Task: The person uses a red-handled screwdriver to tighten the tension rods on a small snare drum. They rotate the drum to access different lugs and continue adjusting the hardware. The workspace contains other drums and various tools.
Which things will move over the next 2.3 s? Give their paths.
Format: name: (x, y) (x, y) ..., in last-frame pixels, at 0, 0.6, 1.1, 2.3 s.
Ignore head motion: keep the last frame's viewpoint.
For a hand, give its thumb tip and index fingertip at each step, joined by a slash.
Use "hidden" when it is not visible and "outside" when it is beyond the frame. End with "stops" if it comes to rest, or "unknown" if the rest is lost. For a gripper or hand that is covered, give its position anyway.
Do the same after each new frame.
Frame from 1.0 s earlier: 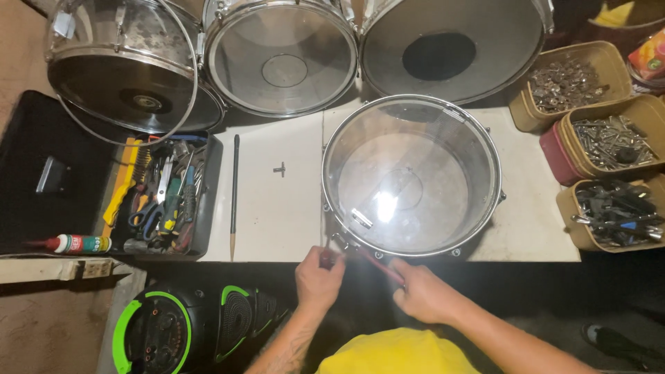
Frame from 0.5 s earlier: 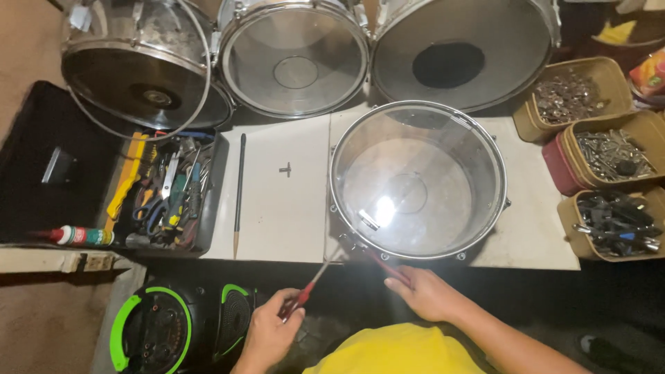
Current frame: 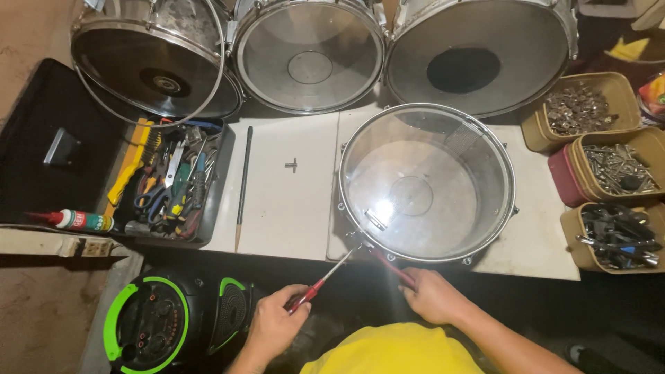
left hand: (306, 305)/(309, 292) (305, 304)/(310, 291) (306, 304)/(307, 288) (319, 277)/(298, 303)

